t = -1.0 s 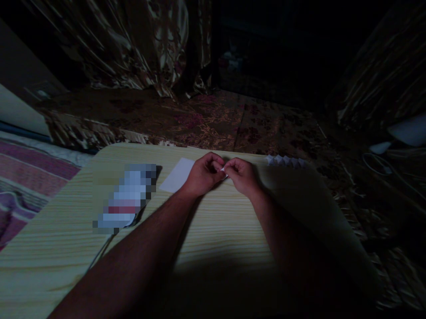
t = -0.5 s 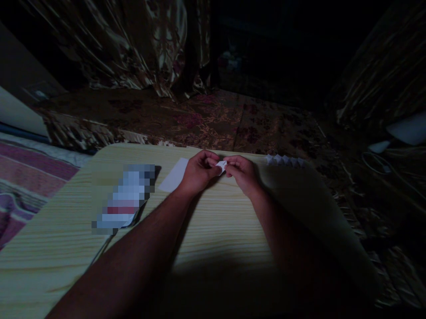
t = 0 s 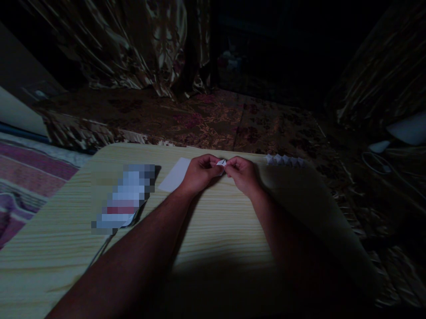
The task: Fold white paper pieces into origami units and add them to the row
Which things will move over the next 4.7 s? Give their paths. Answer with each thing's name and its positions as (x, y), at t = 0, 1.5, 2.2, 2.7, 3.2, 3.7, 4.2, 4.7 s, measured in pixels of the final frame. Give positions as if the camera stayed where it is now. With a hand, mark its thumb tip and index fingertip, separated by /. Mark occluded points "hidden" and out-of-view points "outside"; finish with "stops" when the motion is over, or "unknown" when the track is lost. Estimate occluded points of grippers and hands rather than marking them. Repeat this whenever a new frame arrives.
left hand: (224, 168)/(221, 165) (215, 157)/(223, 161) (223, 164)/(220, 159) (225, 167)/(222, 160) stops

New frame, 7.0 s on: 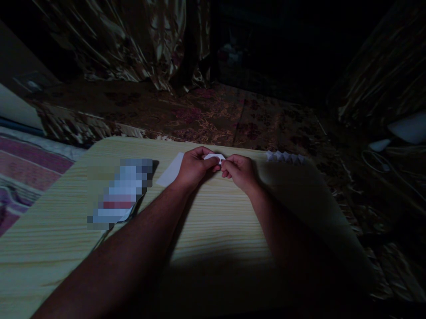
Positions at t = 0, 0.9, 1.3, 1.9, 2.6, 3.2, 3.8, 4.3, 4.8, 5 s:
right hand: (222, 162)/(223, 168) (223, 163)/(224, 166) (223, 163)/(223, 167) (223, 162)/(224, 166) (222, 163)/(224, 167) (221, 163)/(223, 167) (223, 160)/(224, 163) (225, 160)/(220, 159) (224, 160)/(223, 160) (223, 160)/(223, 161)

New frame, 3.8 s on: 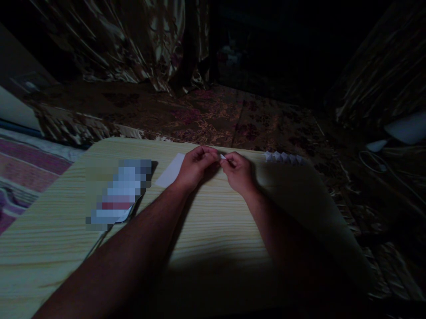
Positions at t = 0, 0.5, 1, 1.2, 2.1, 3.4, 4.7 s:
small folded white paper: (222, 158) (215, 163) (217, 159) (217, 159) (214, 159) (215, 167) (217, 173)
left hand: (216, 155)/(216, 154) (215, 160)/(217, 153) (216, 160)/(214, 152) (216, 159)/(215, 153) (208, 147)/(216, 152) (217, 164)/(213, 156) (221, 168)/(218, 159)

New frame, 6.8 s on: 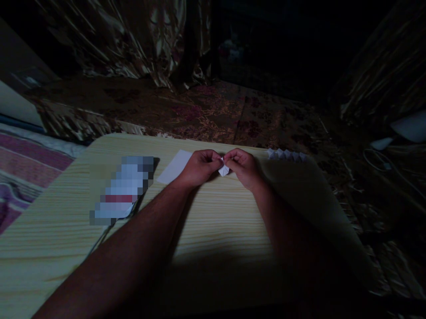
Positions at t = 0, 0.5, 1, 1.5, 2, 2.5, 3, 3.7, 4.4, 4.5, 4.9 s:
left hand: (224, 162)/(221, 164) (223, 161)/(220, 163) (224, 162)/(223, 158) (223, 163)/(221, 161) (223, 166)/(220, 163) (222, 165)/(220, 161) (221, 165)/(219, 161) (222, 161)/(220, 161) (224, 162)/(220, 155) stops

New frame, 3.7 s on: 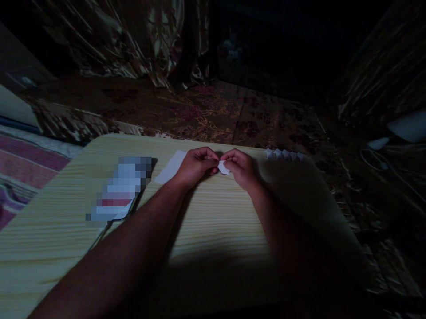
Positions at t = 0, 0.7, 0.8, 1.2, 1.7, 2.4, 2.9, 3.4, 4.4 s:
small folded white paper: (223, 167) (220, 169) (218, 170) (216, 170) (218, 172) (220, 176) stops
left hand: (220, 162)/(218, 161) (222, 163)/(217, 155) (221, 161)/(217, 156) (220, 161)/(217, 155) (221, 166)/(217, 169) (222, 172)/(220, 172) (221, 173)/(220, 172) (222, 174)/(221, 173) (225, 174)/(222, 174)

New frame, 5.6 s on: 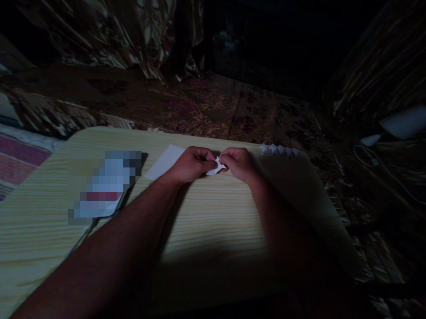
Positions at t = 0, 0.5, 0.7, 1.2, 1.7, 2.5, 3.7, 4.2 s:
small folded white paper: (218, 167) (216, 167) (217, 167) (216, 168) (220, 158) (215, 157) (213, 164) (211, 153)
left hand: (218, 166)/(214, 166) (220, 164)/(216, 166) (220, 166)/(216, 166) (219, 166)/(216, 166) (218, 161)/(218, 158) (215, 157)/(211, 150) (217, 157)/(216, 152) (220, 159)/(215, 158)
right hand: (221, 158)/(219, 162) (219, 160)/(220, 161) (219, 161)/(220, 162) (220, 161)/(220, 163) (223, 154)/(225, 155) (218, 162)/(220, 155) (217, 159)/(218, 158) (218, 156)/(220, 155)

